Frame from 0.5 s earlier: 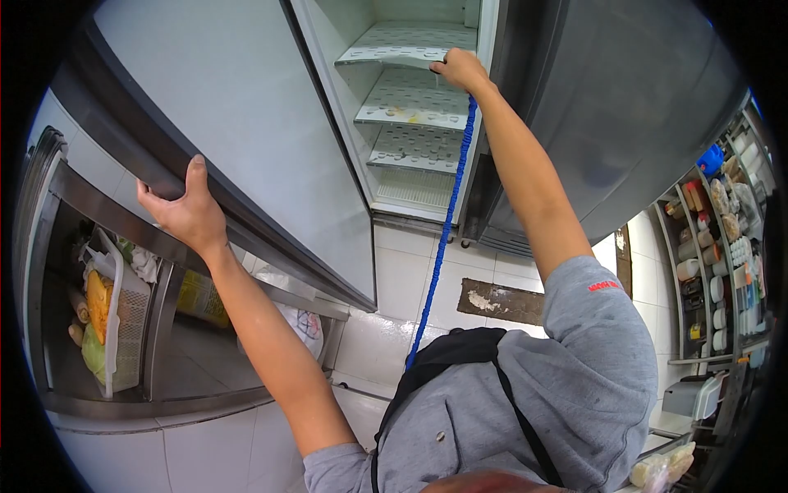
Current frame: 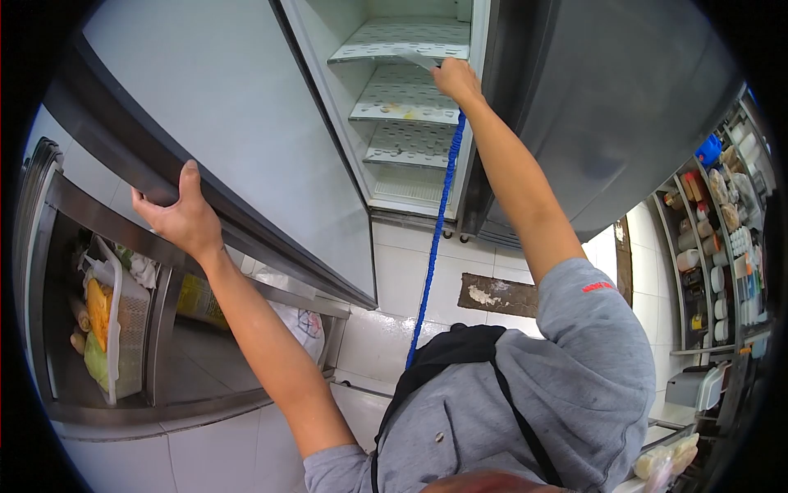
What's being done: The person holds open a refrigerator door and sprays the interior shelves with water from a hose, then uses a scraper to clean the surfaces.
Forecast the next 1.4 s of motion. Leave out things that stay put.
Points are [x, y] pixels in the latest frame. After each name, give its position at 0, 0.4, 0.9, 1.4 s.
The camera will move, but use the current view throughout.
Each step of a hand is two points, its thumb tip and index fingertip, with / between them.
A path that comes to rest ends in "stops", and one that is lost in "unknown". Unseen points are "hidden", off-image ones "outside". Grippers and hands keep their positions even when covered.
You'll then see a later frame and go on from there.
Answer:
blue hose with spray nozzle: [440, 228] [448, 230] [408, 224] [423, 222]
right hand: [431, 70]/[443, 72] [458, 70]/[457, 84] [457, 61]/[439, 69] [453, 57]/[436, 59]

